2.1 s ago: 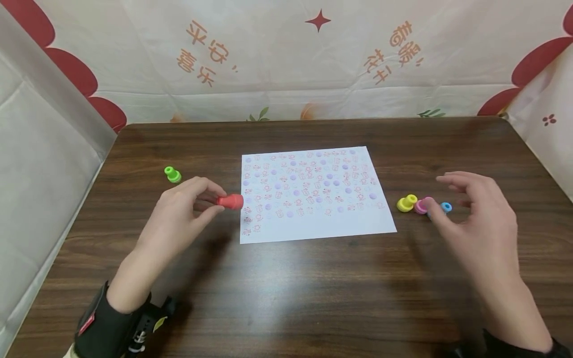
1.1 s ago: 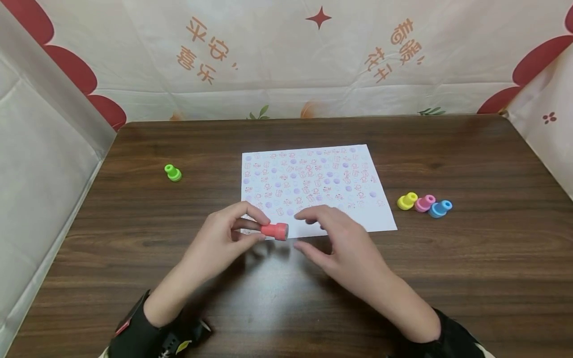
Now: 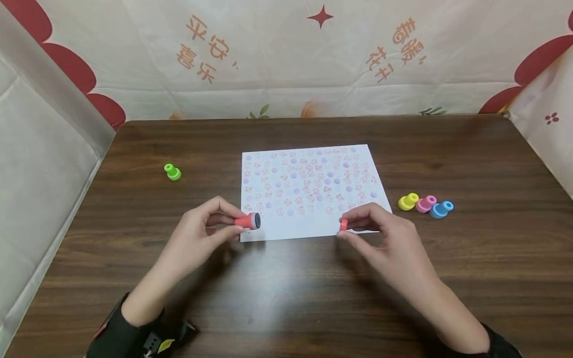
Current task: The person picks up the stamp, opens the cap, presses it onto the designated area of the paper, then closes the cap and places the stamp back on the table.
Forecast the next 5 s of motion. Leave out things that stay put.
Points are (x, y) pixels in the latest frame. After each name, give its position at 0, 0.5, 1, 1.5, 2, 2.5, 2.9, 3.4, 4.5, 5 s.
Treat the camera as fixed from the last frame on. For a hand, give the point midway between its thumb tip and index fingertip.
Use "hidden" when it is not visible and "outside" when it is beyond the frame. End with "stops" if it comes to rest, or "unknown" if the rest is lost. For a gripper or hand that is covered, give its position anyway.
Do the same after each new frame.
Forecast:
red stamp: (248, 221) (257, 216) (268, 213) (274, 216) (277, 219) (280, 219) (280, 219) (279, 219) (280, 220) (283, 214)
red stamp cap: (344, 225) (337, 232) (337, 233) (336, 233) (336, 233) (337, 232) (337, 234) (338, 235) (336, 238) (334, 237)
left hand: (251, 226) (260, 217) (274, 213) (282, 215) (285, 218) (290, 219) (290, 220) (289, 220) (289, 221) (292, 216)
right hand: (349, 230) (343, 235) (344, 238) (344, 238) (344, 239) (345, 238) (345, 238) (345, 241) stops

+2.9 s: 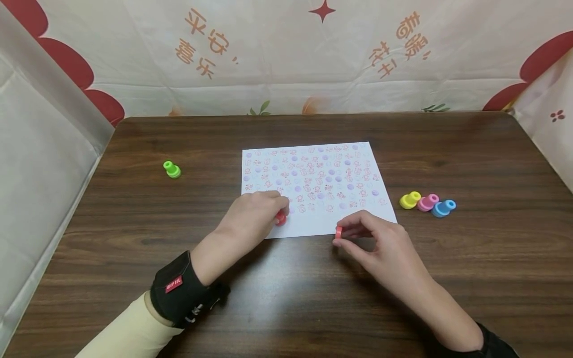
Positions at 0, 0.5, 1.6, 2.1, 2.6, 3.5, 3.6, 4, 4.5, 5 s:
red stamp: (280, 218) (280, 218) (281, 218) (284, 213) (291, 221) (300, 236) (300, 237) (300, 240) (301, 245) (303, 249)
red stamp cap: (338, 233) (340, 234) (337, 238) (335, 236) (325, 235) (315, 238) (315, 238) (314, 241) (313, 246) (315, 250)
left hand: (290, 218) (290, 219) (290, 220) (292, 215) (296, 222) (306, 237) (306, 238) (307, 242) (308, 246) (311, 252)
right hand: (346, 237) (347, 240) (344, 242) (343, 241) (332, 239) (322, 242) (322, 242) (321, 245) (320, 250) (321, 253)

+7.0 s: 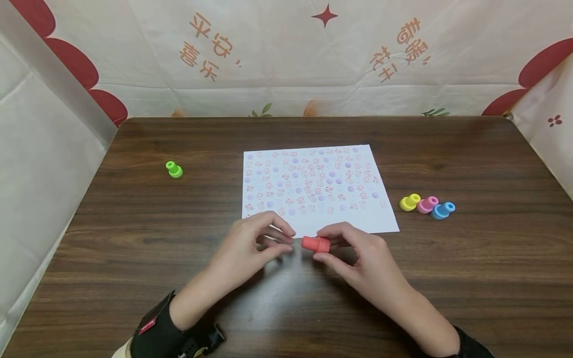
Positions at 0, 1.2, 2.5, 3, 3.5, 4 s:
red stamp: (314, 244) (339, 229) (404, 203) (424, 196) (449, 184) (459, 178)
red stamp cap: (326, 246) (350, 233) (412, 205) (431, 201) (441, 186) (448, 179)
left hand: (301, 243) (260, 210) (207, 181) (193, 172) (186, 170) (185, 168)
right hand: (326, 248) (346, 234) (408, 201) (426, 193) (450, 179) (464, 171)

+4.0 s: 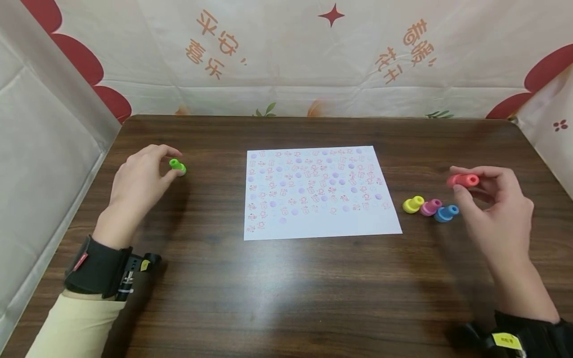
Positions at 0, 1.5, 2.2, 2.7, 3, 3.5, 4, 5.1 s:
red stamp: (465, 181) (457, 200) stops
red stamp cap: (453, 182) (451, 202) stops
green stamp: (177, 166) (176, 174) (178, 181) (193, 172) (206, 172) (231, 182) (248, 192) (294, 227)
green stamp cap: (182, 171) (180, 179) (183, 184) (200, 174) (215, 173) (241, 182) (257, 193) (302, 228)
left hand: (188, 165) (185, 173) (185, 178) (198, 172) (210, 174) (232, 185) (249, 195) (295, 228)
right hand: (470, 174) (468, 202) (488, 196) (482, 183) (466, 181) (421, 190) (385, 195) (335, 225)

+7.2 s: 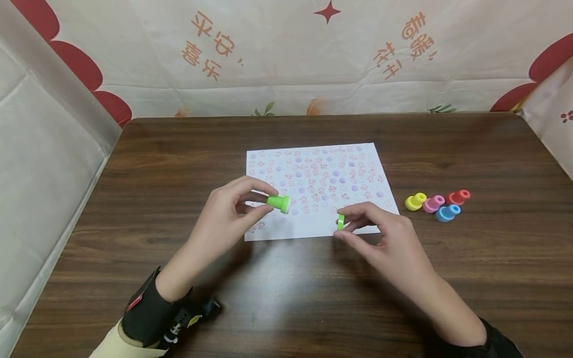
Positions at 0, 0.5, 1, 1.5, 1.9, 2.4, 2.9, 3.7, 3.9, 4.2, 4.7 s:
green stamp: (279, 203) (289, 203) (293, 211) stops
left hand: (284, 203) (297, 202) (304, 210) (306, 216) stops

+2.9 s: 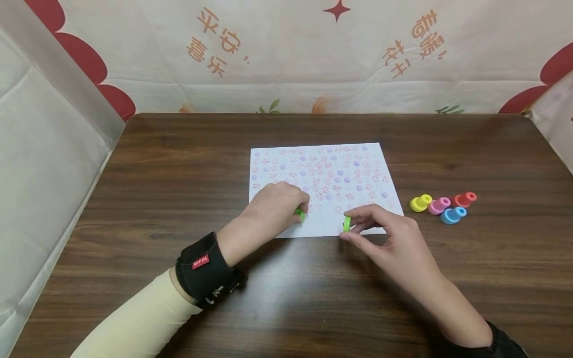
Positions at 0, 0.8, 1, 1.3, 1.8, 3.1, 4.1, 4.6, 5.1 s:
green stamp: (301, 214) (301, 215) (300, 215) (300, 216) (300, 215) (309, 222) (316, 234) (317, 237) (318, 241)
green stamp cap: (346, 224) (344, 226) (344, 229) (345, 229) (347, 227) (336, 229) (329, 235) (328, 237) (330, 242)
left hand: (312, 219) (312, 219) (311, 221) (312, 221) (311, 219) (318, 224) (323, 236) (324, 239) (326, 242)
right hand: (354, 227) (351, 230) (351, 233) (351, 234) (354, 231) (343, 232) (336, 239) (334, 241) (328, 242)

